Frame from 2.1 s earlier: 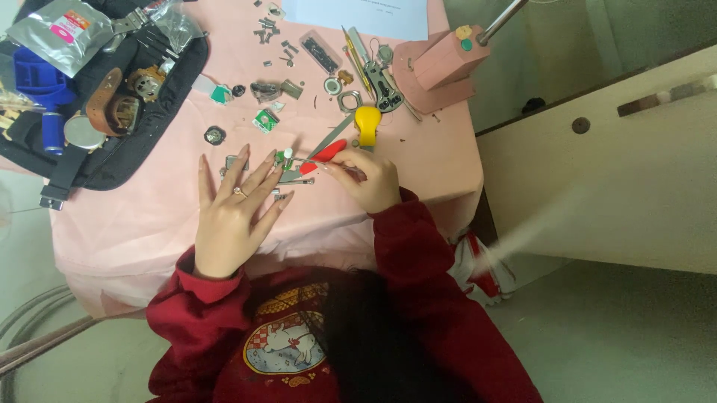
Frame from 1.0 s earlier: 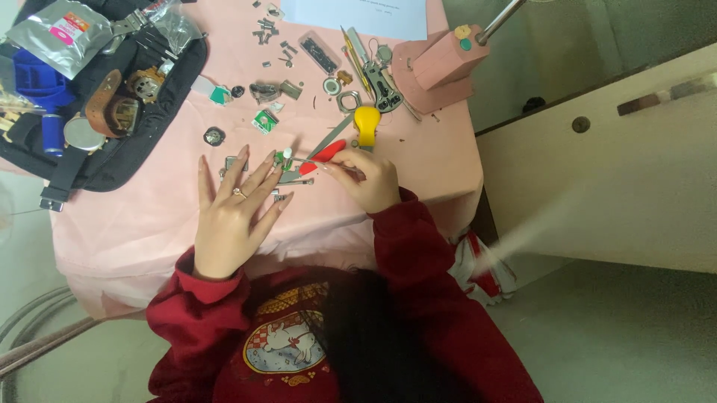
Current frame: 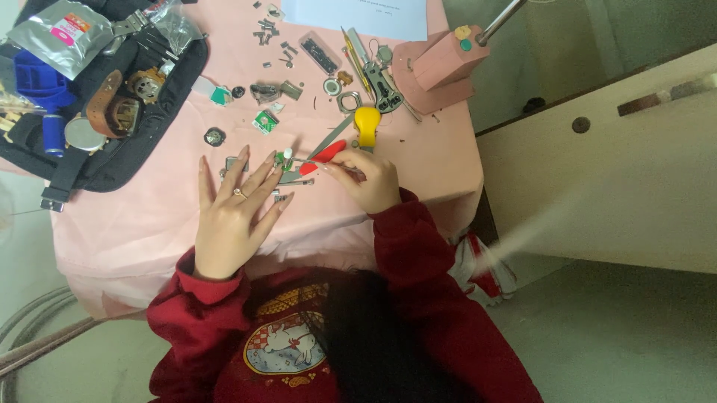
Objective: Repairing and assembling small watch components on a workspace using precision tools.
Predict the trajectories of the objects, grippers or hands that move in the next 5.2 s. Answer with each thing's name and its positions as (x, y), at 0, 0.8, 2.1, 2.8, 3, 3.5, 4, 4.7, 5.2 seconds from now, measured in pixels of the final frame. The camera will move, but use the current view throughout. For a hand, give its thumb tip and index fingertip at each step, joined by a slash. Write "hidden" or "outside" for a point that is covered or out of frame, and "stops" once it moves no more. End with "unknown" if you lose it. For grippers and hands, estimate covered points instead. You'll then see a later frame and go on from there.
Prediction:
right hand: (324, 168)/(330, 163) (325, 168)/(329, 162) (334, 157)/(339, 161) stops

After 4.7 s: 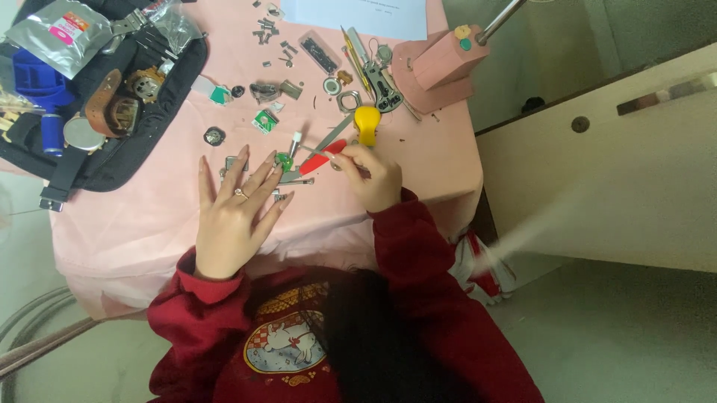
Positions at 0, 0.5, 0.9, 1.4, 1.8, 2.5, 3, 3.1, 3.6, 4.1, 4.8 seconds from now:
small metal watchmaker's hammer with white tip: (311, 149) (310, 149) (308, 154) (305, 160) (303, 159) (302, 160) (307, 159) (305, 159) (313, 145) stops
left hand: (287, 198)/(282, 170) (287, 198)/(281, 169) (285, 198)/(281, 169) (286, 197)/(282, 169) (286, 198)/(281, 170) (286, 198)/(282, 169) (287, 198)/(283, 168) (287, 198)/(283, 168) (287, 199)/(283, 169) (290, 201)/(286, 169) (345, 264)/(347, 269)

